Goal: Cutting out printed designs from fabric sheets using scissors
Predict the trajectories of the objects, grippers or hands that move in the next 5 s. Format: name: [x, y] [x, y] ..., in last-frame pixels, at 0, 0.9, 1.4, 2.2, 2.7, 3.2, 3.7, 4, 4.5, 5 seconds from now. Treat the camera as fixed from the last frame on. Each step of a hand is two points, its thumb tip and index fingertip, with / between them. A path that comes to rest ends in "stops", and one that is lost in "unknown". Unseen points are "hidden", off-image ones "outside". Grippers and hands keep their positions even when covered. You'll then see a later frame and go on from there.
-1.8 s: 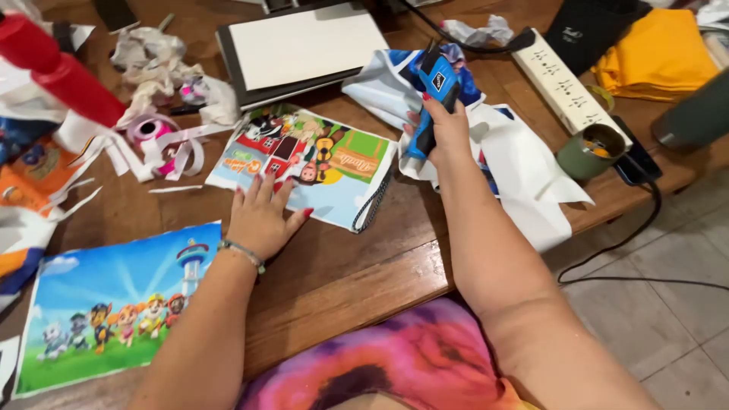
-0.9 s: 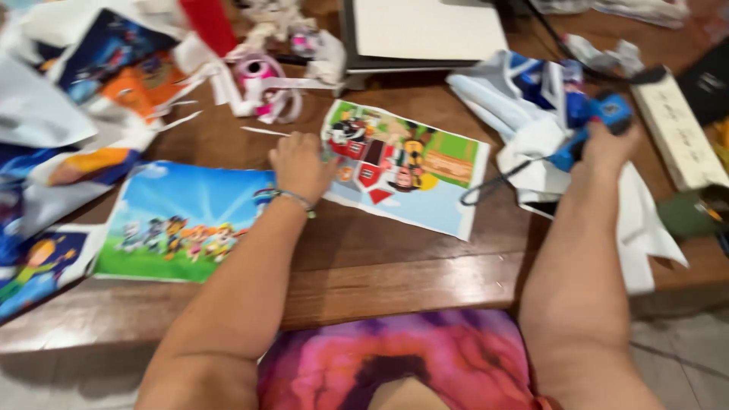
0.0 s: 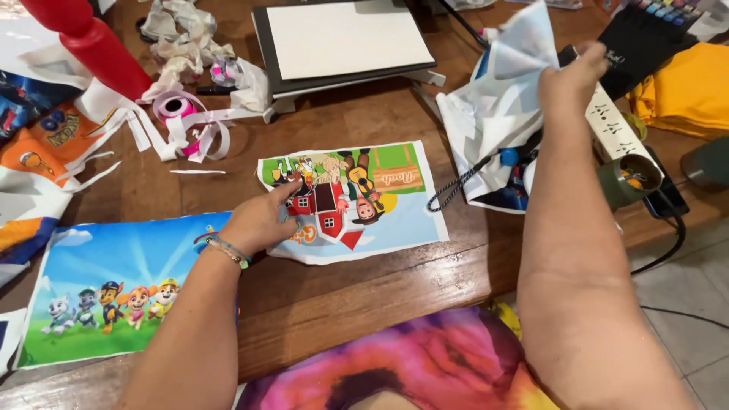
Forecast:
farm cartoon fabric panel: [351, 203] [353, 230] [329, 250] [329, 257] [328, 266] [339, 265] [326, 209] [330, 210] [322, 205] [326, 211]
gold-handled scissors: hidden [428, 124] [503, 366] [546, 314] [573, 288] [533, 220] [533, 223] [530, 226] [526, 229] [525, 235]
fabric sheet with multiple cartoon prints: [501, 108] [510, 160] stops
left hand: [292, 224]/[299, 182] [346, 288]/[358, 251] [364, 301]/[350, 260] [368, 334]/[384, 280] [249, 322]/[241, 289] [386, 221]/[402, 215] [364, 188]/[363, 173] [281, 183]/[281, 163] [242, 170]/[206, 148] [250, 182]/[230, 183]
right hand: [557, 71]/[579, 51] [482, 75]/[446, 87] outside [584, 341]/[575, 313] [594, 319]/[596, 286] [511, 246]/[519, 239] [518, 259]/[521, 250] [515, 260]/[517, 249] [511, 263]/[516, 251] [511, 267]/[518, 255]

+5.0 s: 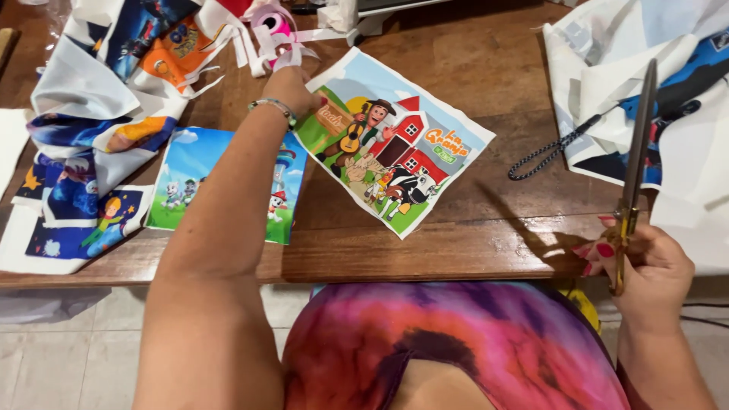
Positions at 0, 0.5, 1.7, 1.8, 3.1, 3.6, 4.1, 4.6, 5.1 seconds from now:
farm cartoon fabric panel: [393, 141] [381, 150] [362, 204] [360, 205] [289, 189] outside hidden hidden hidden
gold-handled scissors: [630, 205] [529, 182] [497, 154] stops
left hand: [325, 102]/[307, 100] [304, 132]/[315, 125] [265, 228]/[260, 207] [266, 230]/[264, 211] [140, 217]/[148, 169] unknown
right hand: [596, 240]/[611, 229] [558, 218]/[570, 202] [445, 187]/[440, 165] [444, 193]/[438, 173] [288, 153]/[267, 132] outside [229, 94]/[212, 83] [318, 216]/[303, 201] [511, 293]/[491, 275]

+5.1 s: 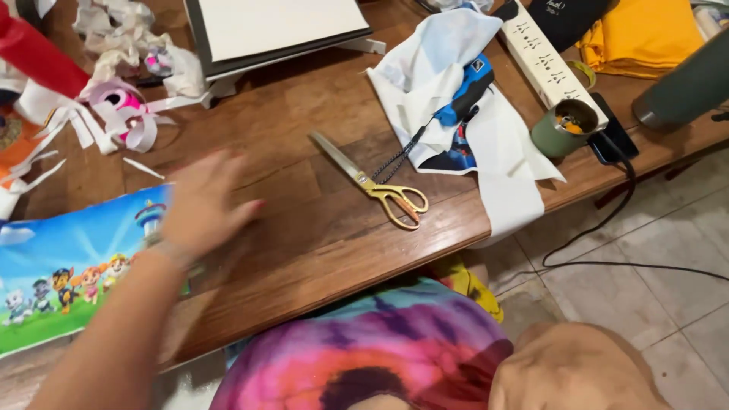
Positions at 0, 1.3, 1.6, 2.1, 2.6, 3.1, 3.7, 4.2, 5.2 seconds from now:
gold-handled scissors: [367, 182] [405, 214] [409, 222] [488, 277] [420, 288] [417, 94] [543, 228] [534, 207] [377, 178]
fabric sheet with multiple cartoon prints: [439, 97] [378, 119] [369, 135] [378, 135] [320, 157] [310, 95] [336, 212] [364, 190] [302, 212]
left hand: [258, 205]/[243, 157] [291, 196]/[287, 180] [300, 142]/[295, 125] [377, 73]/[379, 72] [251, 73]/[266, 50] [220, 131]/[160, 117] [300, 241]/[306, 226] [351, 121]/[322, 109] [189, 163]/[191, 164]
right hand: [417, 314]/[398, 303] [428, 228]/[395, 208] [446, 237]/[407, 220] [506, 310]/[476, 270] [441, 313]/[429, 311] [409, 110]/[422, 109] [567, 250]/[555, 234] [509, 230]/[520, 208] [387, 195]/[378, 182]

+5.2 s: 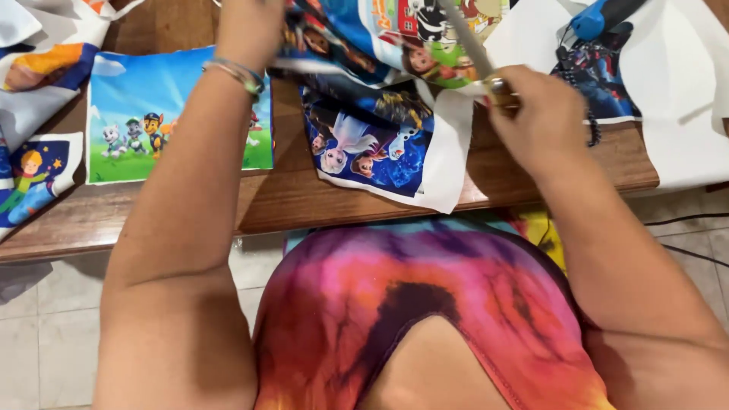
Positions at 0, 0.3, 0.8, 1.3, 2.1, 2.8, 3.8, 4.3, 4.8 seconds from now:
gold-handled scissors: [490, 77] [557, 88] [559, 105] [501, 244] [583, 229] [527, 172] [516, 150] [516, 151] [575, 176]
fabric sheet with multiple cartoon prints: [387, 97] [387, 105] [398, 102] [411, 78] [434, 99] [398, 99] [390, 80] [412, 87] [435, 99]
left hand: outside [406, 219]/[431, 164] [407, 208]/[425, 166] [474, 155]/[484, 141] [509, 27]/[570, 25] [547, 102]/[555, 49] [560, 112]/[564, 57] [571, 77]/[591, 27] outside
right hand: [495, 101]/[493, 81] [542, 111]/[546, 107] [535, 141]/[541, 121] [502, 271]/[484, 260] [577, 273]/[564, 233] [517, 206]/[546, 167] [509, 187]/[538, 157] [511, 185]/[531, 161] [558, 223]/[571, 197]

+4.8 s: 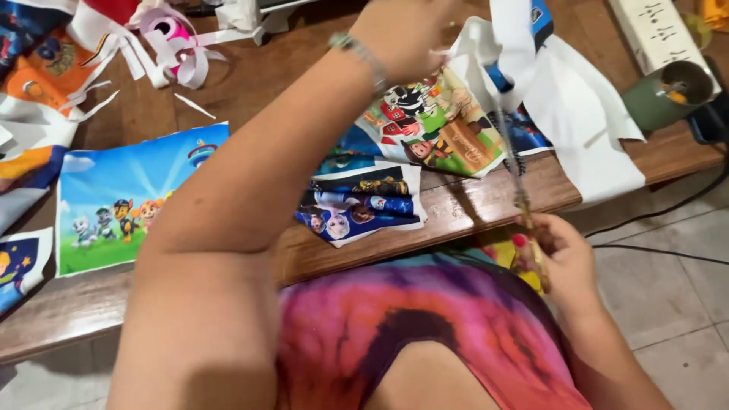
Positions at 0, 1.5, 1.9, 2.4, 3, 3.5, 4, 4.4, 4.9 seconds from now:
gold-handled scissors: [522, 203] [558, 37] [525, 138] [544, 108] [552, 270] [498, 242] [490, 240] stops
fabric sheet with multiple cartoon prints: [387, 154] [390, 137] [370, 148] [412, 121] [392, 124] [398, 131] stops
left hand: [450, 66]/[465, 22] [273, 220]/[290, 213] [284, 159]/[272, 151] [296, 117]/[286, 101] [364, 274]/[388, 229] [362, 285]/[392, 235] stops
right hand: [517, 247]/[522, 221] [556, 65]/[573, 83] [542, 167]/[566, 157] [564, 139]/[591, 130] [577, 317]/[561, 292] [512, 275]/[500, 264] [505, 273]/[491, 264] stops

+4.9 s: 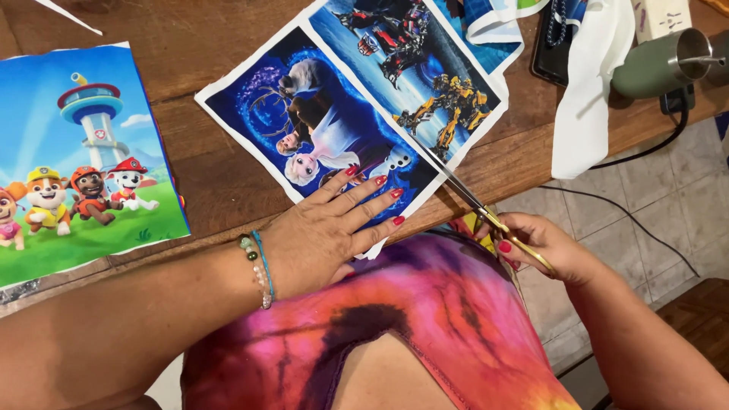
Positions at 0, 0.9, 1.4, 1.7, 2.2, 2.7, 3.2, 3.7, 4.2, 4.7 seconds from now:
gold-handled scissors: [482, 211] [484, 211] [477, 205] [476, 203] [479, 201] [472, 191] [470, 189] [467, 188] [468, 187] [459, 180]
left hand: [353, 273]/[396, 224] [353, 272]/[395, 224] [354, 271]/[394, 225] [357, 269]/[396, 224] [354, 273]/[397, 224] [357, 268]/[397, 225] [363, 253]/[399, 228] [366, 249]/[400, 227] [366, 251]/[400, 228] [372, 253]/[402, 230]
right hand: [499, 248]/[482, 236] [499, 247]/[482, 234] [491, 244]/[478, 232] [489, 240]/[478, 233] [492, 237]/[481, 231] [487, 228]/[477, 223] [485, 228]/[477, 222] [482, 226]/[475, 221] [483, 227]/[476, 223] [472, 222]/[470, 220]

